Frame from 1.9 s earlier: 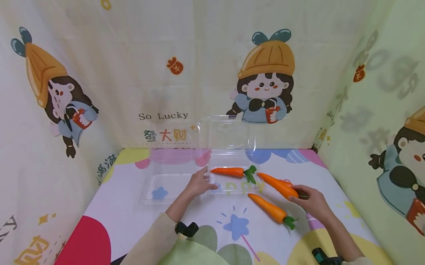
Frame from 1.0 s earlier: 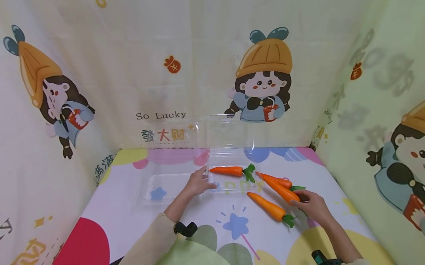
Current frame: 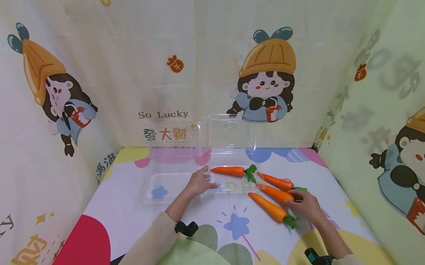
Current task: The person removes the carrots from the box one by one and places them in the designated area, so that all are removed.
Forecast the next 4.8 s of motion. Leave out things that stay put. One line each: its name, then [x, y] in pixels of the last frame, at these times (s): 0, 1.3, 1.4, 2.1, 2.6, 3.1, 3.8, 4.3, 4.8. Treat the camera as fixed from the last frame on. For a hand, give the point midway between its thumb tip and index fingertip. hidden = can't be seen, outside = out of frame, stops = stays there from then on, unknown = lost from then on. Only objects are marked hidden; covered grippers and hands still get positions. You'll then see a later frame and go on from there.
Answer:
right hand: [287, 200] [285, 190] [285, 189] [279, 184] [273, 180] [269, 179] [265, 177] [263, 177] [261, 176]

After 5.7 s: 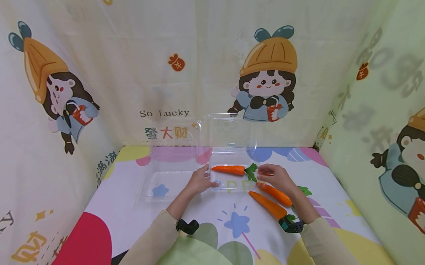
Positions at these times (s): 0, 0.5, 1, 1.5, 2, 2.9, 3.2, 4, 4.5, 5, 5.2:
right hand: [258, 175] [258, 175] [256, 174] [253, 174] [251, 174] [249, 173] [249, 172] [248, 171] [246, 171] stops

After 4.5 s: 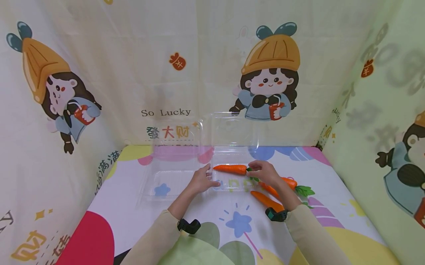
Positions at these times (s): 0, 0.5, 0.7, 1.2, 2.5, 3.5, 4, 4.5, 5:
right hand: [248, 170] [247, 169] [246, 169] [244, 170] [242, 169] [241, 174] stops

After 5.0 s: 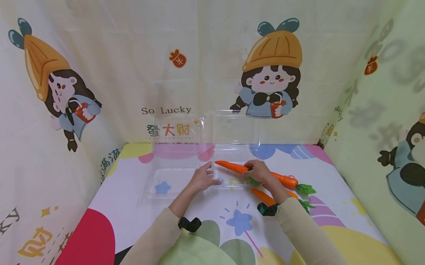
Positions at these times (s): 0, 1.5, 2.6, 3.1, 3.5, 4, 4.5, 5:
orange toy carrot with green leaves: [235, 167] [238, 165] [241, 165] [243, 164] [246, 161] [247, 163] stops
right hand: [242, 172] [246, 170] [249, 169] [251, 170] [253, 168] [254, 169] stops

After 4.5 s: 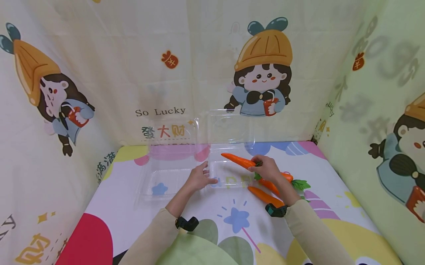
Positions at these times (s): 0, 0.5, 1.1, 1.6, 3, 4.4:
orange toy carrot with green leaves: [242, 162] [243, 163] [247, 163] [250, 162] [268, 163] [278, 161]
right hand: [250, 167] [251, 167] [255, 167] [258, 167] [278, 169] [288, 167]

